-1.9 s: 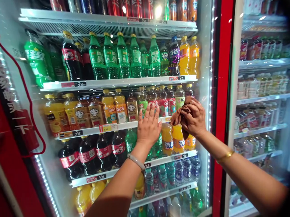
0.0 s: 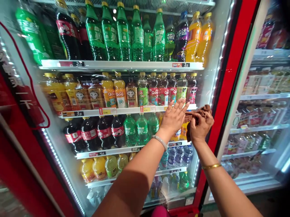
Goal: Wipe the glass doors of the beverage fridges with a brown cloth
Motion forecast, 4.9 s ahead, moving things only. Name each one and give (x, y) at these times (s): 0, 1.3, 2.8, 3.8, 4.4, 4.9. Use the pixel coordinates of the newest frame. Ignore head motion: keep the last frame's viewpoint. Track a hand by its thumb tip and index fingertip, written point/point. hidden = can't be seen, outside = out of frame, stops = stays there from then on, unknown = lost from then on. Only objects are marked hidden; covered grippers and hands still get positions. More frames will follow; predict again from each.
brown cloth: (196, 118) (175, 121) (156, 131) (129, 123) (122, 126) (127, 131)
left hand: (184, 116)/(189, 103) (176, 127)/(168, 111) (139, 137)/(133, 122) (113, 146)/(107, 128) (125, 132)/(124, 124) (125, 134)/(128, 129)
right hand: (192, 118)/(192, 115) (172, 126)/(173, 119) (150, 132)/(151, 128) (122, 128)/(121, 124) (130, 133)/(127, 124) (132, 128)/(131, 118)

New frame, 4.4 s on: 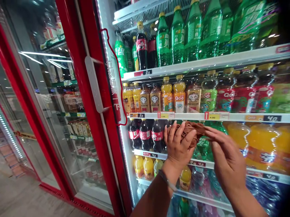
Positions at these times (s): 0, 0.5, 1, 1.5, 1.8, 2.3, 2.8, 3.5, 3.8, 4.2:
brown cloth: (193, 132) (196, 139) (196, 137) (196, 149) (196, 142) (192, 142) (191, 149) (186, 142) (190, 152) (191, 146)
left hand: (195, 140)/(194, 131) (193, 142)/(198, 137) (197, 146)/(202, 139) (193, 155)/(200, 150) (192, 149)/(197, 141) (190, 148)/(194, 142) (189, 156)/(193, 150) (185, 150)/(190, 147) (189, 157)/(195, 155) (190, 155)/(193, 146)
right hand: (212, 144)/(206, 132) (201, 136)/(207, 124) (204, 137)/(206, 126) (204, 137)/(207, 127) (203, 137)/(207, 127) (197, 143)/(196, 132) stops

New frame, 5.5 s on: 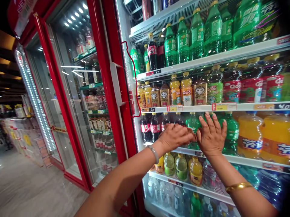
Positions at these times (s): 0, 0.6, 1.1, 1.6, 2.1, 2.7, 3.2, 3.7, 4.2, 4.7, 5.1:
brown cloth: (189, 131) (181, 124) (181, 125) (172, 135) (168, 127) (156, 124) (167, 131) (161, 137) (159, 142) (164, 149) (149, 141)
left hand: (186, 139)/(190, 135) (182, 133)/(182, 124) (179, 131)/(181, 124) (166, 136)/(169, 132) (166, 133)/(167, 127) (159, 130)/(157, 123) (163, 137)/(164, 129) (159, 143)/(160, 135) (157, 143)/(157, 137) (160, 152)/(162, 147) (154, 143)/(143, 138)
right hand: (197, 129)/(201, 117) (197, 129)/(200, 117) (190, 127)/(191, 116) (175, 125)/(173, 114) (175, 126)/(173, 114) (175, 125)/(173, 114) (173, 127)/(174, 116) (173, 129)/(173, 118) (171, 132)/(172, 121) stops

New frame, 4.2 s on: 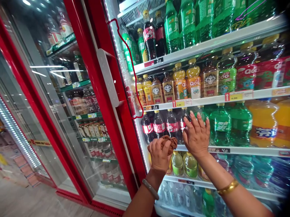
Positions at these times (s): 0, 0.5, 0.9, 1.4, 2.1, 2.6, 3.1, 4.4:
brown cloth: (169, 143) (175, 151) (156, 144) (146, 145) (175, 153) (183, 156) (194, 157) (224, 153)
left hand: (166, 145)/(166, 139) (171, 155)/(174, 149) (162, 145)/(149, 141) (151, 150)/(143, 146) (173, 160)/(166, 149) (182, 163)/(175, 152) (193, 164)/(189, 154) (225, 163)/(219, 149)
right hand: (184, 130)/(184, 118) (184, 130)/(184, 119) (184, 131)/(184, 119) (183, 136)/(183, 125) (182, 146)/(182, 135) (189, 150)/(184, 139) (201, 149)/(202, 138) (241, 158)/(243, 144)

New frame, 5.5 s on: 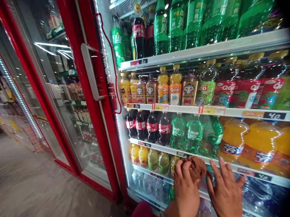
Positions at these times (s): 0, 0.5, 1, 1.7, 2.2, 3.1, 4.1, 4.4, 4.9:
brown cloth: (196, 168) (206, 165) (211, 166) (212, 164) (222, 176) (240, 171) (276, 185) outside outside
left hand: (190, 179)/(188, 162) (204, 177)/(200, 161) (211, 176)/(206, 160) (209, 172)/(205, 156) unknown
right hand: (209, 174)/(212, 162) (215, 173)/(222, 161) (218, 175)/(223, 161) (226, 183)/(231, 169) (216, 194)/(232, 183) (254, 190)/(247, 172) (287, 200)/(283, 184) outside outside

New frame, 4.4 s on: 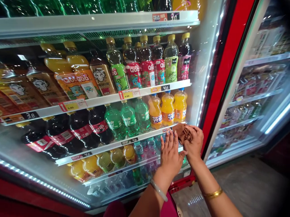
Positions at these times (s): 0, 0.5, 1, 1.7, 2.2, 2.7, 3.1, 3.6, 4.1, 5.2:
brown cloth: (183, 133) (195, 128) (180, 133) (179, 151) (171, 154) (160, 151) (151, 159) (140, 159) (125, 162) (82, 185)
left hand: (185, 151)/(175, 133) (185, 151)/(178, 135) (179, 155)/(177, 143) (174, 161)/(169, 147) (163, 166)/(156, 152) (149, 165)/(142, 153) (140, 165)/(137, 154) (121, 171)/(114, 162) (108, 178)/(100, 168) (86, 192)/(78, 178)
right hand: (186, 139)/(184, 129) (195, 135)/(196, 125) (187, 139)/(185, 131) (181, 150)/(181, 143) (171, 156)/(172, 146) (163, 156)/(162, 146) (153, 161)/(151, 155) (140, 164)/(138, 159) (126, 168)/(123, 163) (87, 190)/(83, 188)

